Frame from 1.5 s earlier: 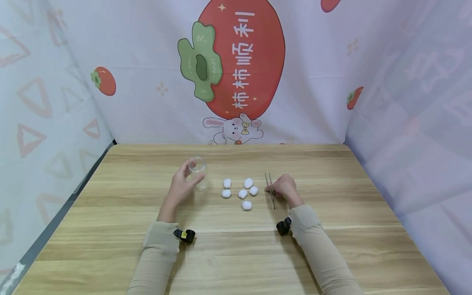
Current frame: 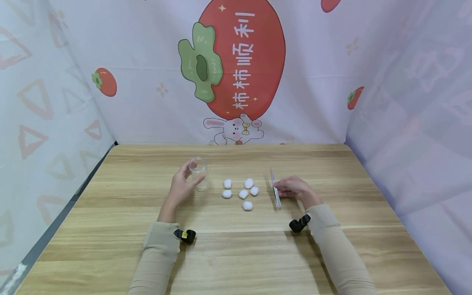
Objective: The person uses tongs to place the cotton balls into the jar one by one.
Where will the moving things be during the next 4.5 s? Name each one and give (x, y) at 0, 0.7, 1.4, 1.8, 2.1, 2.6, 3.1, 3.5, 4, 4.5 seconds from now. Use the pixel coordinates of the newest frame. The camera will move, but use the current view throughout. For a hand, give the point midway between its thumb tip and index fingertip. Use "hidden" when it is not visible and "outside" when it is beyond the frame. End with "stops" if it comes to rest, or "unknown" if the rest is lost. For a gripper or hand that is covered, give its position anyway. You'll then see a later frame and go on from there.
metal tongs: (275, 189) (276, 189) (277, 196) (275, 197) (274, 200) (274, 205) stops
right hand: (274, 187) (275, 189) (273, 198) (273, 201) (273, 204) (273, 209) stops

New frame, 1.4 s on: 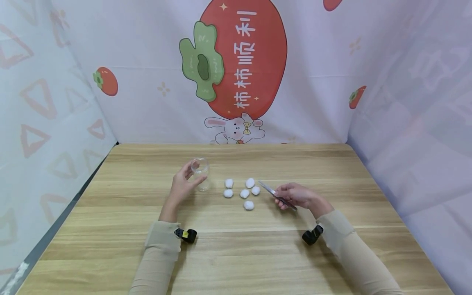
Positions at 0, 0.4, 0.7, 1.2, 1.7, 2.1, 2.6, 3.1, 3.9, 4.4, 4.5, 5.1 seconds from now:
metal tongs: (278, 196) (277, 197) (275, 200) (276, 205) (274, 207) (273, 207) (272, 206) (273, 206) (273, 202) (271, 195) (271, 194) (268, 190)
white cotton ball: (249, 206) (249, 206) (249, 206) (249, 206) (249, 206) (249, 206) (247, 205) (249, 204) (249, 200) (245, 194) (245, 192) (242, 185)
right hand: (274, 198) (275, 201) (275, 204) (274, 209) (273, 211) (272, 212) (272, 211) (272, 211) (273, 208) (271, 202) (271, 200) (268, 194)

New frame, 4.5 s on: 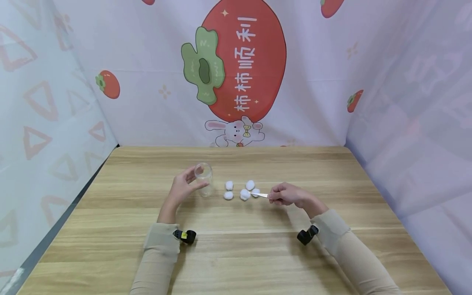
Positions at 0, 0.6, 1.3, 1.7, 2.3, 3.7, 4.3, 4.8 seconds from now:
metal tongs: (271, 196) (268, 191) (262, 185) (257, 181) (252, 178) (236, 171) stops
white cotton ball: (245, 193) (243, 187) (237, 180) (232, 177) (227, 173) (211, 168) (211, 169) (210, 193)
right hand: (271, 202) (268, 195) (262, 189) (257, 186) (252, 183) (235, 176) (232, 177) (231, 178)

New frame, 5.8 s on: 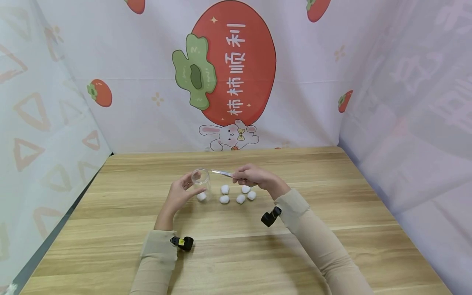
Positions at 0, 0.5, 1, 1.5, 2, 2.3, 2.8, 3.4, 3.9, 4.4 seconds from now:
metal tongs: (235, 176) (241, 177) (244, 180) (246, 183) (246, 187) (247, 189) (248, 192) stops
right hand: (233, 180) (238, 181) (241, 184) (243, 188) (243, 191) (244, 193) (244, 196) stops

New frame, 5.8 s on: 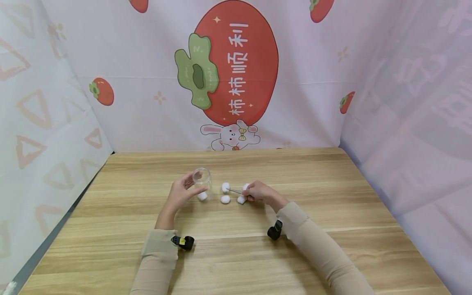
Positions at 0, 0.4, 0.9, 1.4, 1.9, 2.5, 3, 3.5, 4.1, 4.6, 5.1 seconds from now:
metal tongs: (246, 193) (248, 192) (248, 191) (249, 189) (250, 186) (249, 183) (247, 181) (244, 179) (239, 178) (235, 178) (231, 179)
white cotton ball: (226, 188) (227, 185) (228, 183) (229, 180) (228, 177) (227, 174) (225, 172) (221, 170) (216, 168) (210, 170) (208, 169)
right hand: (243, 197) (245, 196) (246, 195) (248, 193) (248, 191) (248, 188) (247, 186) (243, 184) (239, 182) (233, 183) (230, 183)

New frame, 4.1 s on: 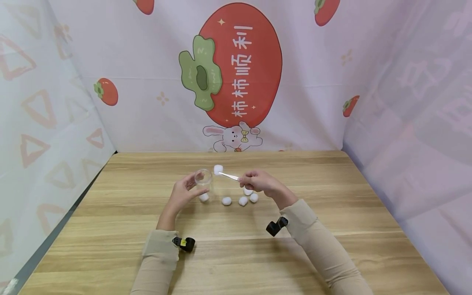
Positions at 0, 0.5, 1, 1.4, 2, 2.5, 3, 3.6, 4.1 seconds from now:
metal tongs: (241, 179) (237, 180) (233, 181) (232, 181) (230, 182) (228, 183) (230, 182) (236, 183) (239, 186)
white cotton ball: (218, 170) (212, 171) (210, 171) (208, 172) (206, 173) (209, 192) stops
right hand: (241, 184) (235, 185) (232, 185) (230, 186) (228, 187) (227, 188) (228, 187) (234, 188) (237, 190)

